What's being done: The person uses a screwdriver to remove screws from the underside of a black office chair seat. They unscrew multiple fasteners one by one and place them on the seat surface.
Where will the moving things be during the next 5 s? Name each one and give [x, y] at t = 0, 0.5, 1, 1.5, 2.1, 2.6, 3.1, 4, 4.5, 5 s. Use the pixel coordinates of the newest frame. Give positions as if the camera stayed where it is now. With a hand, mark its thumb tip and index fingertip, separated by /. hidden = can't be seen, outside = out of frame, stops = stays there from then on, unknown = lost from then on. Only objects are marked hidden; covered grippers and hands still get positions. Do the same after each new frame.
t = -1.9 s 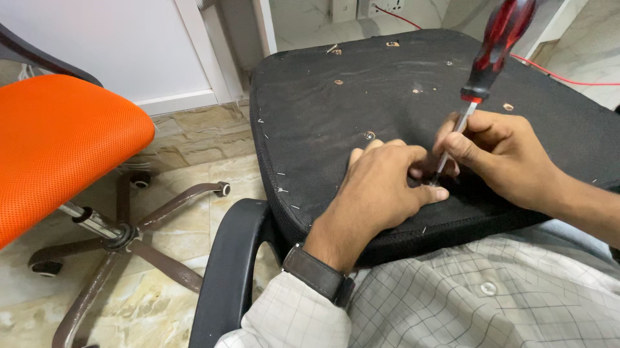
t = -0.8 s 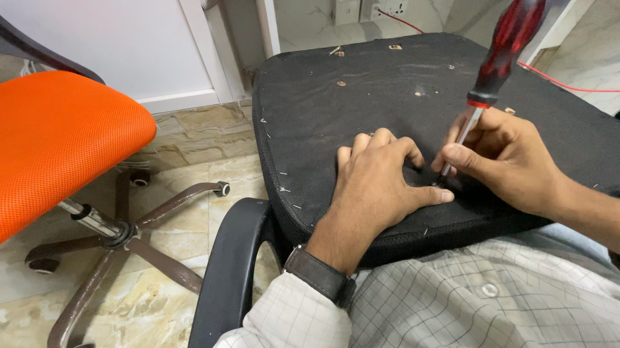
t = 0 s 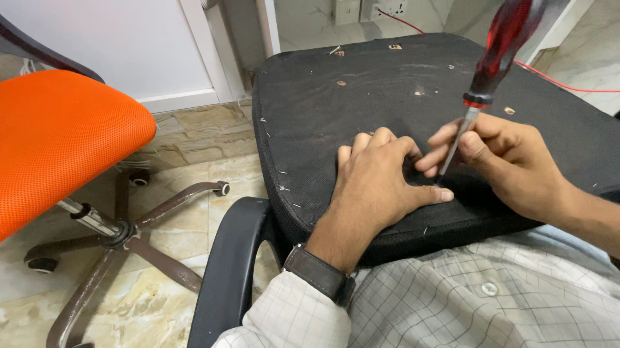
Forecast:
red and black screwdriver: [481, 89] [478, 86] [501, 94] [493, 92] [470, 87] [501, 90] [507, 94] [495, 89] [501, 94] [493, 93]
left hand: [449, 203]/[415, 162] [450, 201]/[417, 166] [450, 199]/[420, 167] [445, 203]/[420, 183] [447, 202]/[428, 185] [444, 201]/[427, 183] stops
right hand: [465, 139]/[439, 139] [461, 141]/[440, 141] [453, 149]/[452, 149] [468, 131]/[442, 146] [449, 150]/[446, 153] [459, 140]/[451, 146] [464, 146]/[448, 155] [472, 133]/[444, 132] [451, 153]/[451, 150] [459, 145]/[441, 152]

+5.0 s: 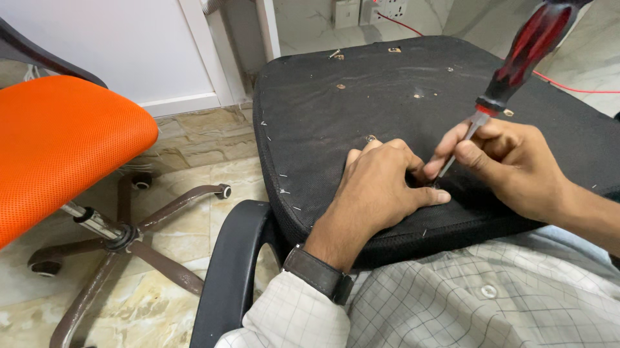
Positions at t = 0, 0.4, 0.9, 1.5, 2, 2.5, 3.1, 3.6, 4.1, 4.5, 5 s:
red and black screwdriver: [495, 96] [483, 90] [492, 93] [502, 98] [469, 103] [509, 92] [504, 92] [520, 113] [511, 101] [499, 100] [493, 94]
right hand: [461, 148]/[443, 155] [462, 140]/[437, 146] [460, 153]/[459, 143] [474, 144]/[443, 130] [460, 155]/[455, 149] [468, 138]/[469, 134] [466, 143]/[465, 136] [469, 151]/[458, 151] [472, 142]/[461, 148] [467, 146]/[445, 150] [470, 142]/[447, 145]

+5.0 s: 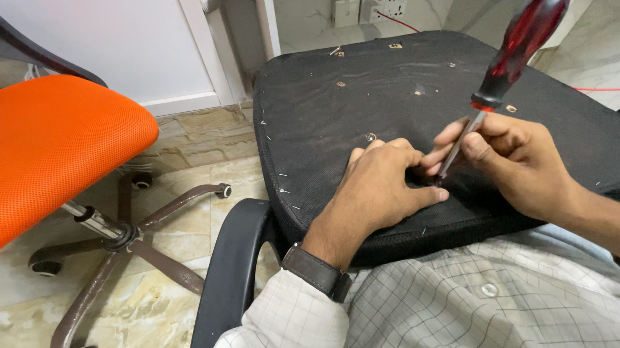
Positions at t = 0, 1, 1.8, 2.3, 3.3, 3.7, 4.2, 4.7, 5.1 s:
red and black screwdriver: [491, 93] [527, 146] [502, 106] [509, 100] [518, 99] [502, 96] [506, 98] [497, 99] [483, 92]
left hand: [445, 201]/[429, 174] [447, 195]/[429, 179] [448, 201]/[421, 188] [444, 199]/[423, 188] [445, 197]/[430, 187] [443, 199]/[426, 188] [439, 200]/[435, 184] [443, 202]/[428, 183] [445, 204]/[425, 187]
right hand: [469, 141]/[446, 144] [456, 169]/[451, 164] [468, 134]/[451, 144] [479, 125]/[459, 139] [472, 132]/[463, 145] [465, 136]/[451, 148] [468, 142]/[458, 151] [461, 145]/[448, 156] [459, 143]/[439, 146]

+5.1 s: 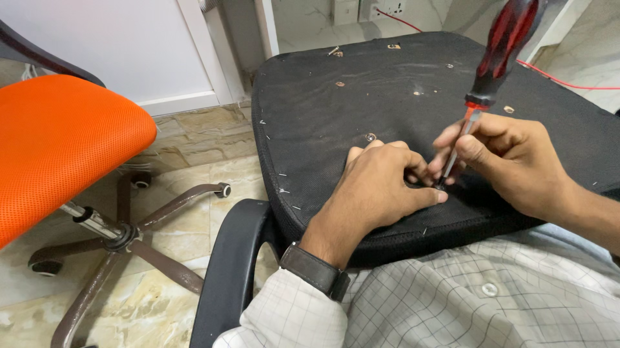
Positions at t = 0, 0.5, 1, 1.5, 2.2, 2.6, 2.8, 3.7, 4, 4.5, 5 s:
red and black screwdriver: [483, 91] [494, 93] [474, 90] [478, 96] [493, 93] [489, 92] [499, 95] [501, 99] [506, 96] [491, 93] [482, 95]
right hand: [459, 142]/[440, 145] [457, 152]/[449, 152] [452, 148]/[451, 157] [457, 154]/[447, 153] [463, 153]/[456, 144] [468, 143]/[450, 145] [463, 144]/[456, 143] [467, 145]/[453, 145] [474, 139]/[446, 140] [461, 145]/[443, 149] [458, 149]/[431, 144]

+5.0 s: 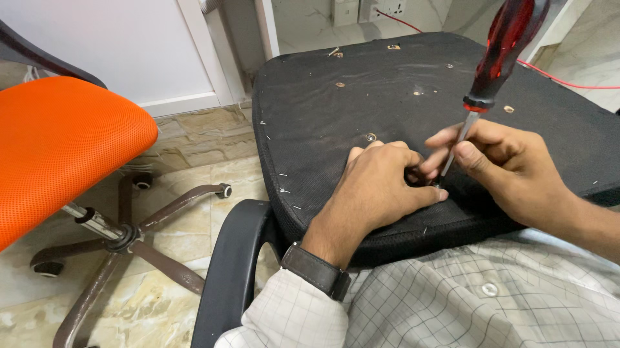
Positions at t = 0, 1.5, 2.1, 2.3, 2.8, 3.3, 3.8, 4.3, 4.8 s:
red and black screwdriver: [481, 94] [484, 90] [492, 103] [483, 100] [489, 97] [487, 94] [500, 101] [489, 96] [488, 94]
right hand: [458, 149]/[430, 144] [461, 146]/[445, 143] [460, 153]/[449, 154] [458, 155]/[460, 150] [465, 148]/[451, 146] [461, 147]/[448, 140] [459, 152]/[453, 151] [461, 149]/[458, 150] [469, 141]/[439, 142]

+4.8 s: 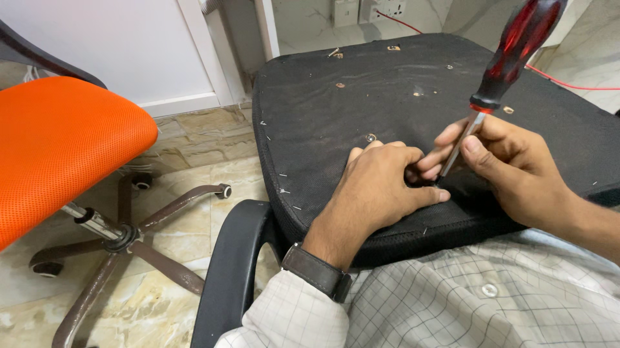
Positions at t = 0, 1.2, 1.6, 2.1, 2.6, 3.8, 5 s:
right hand: [469, 141]/[439, 142] [460, 146]/[451, 145] [463, 145]/[445, 148] [467, 142]/[442, 136] [463, 143]/[439, 141] [465, 142]/[465, 158] [460, 147]/[437, 147]

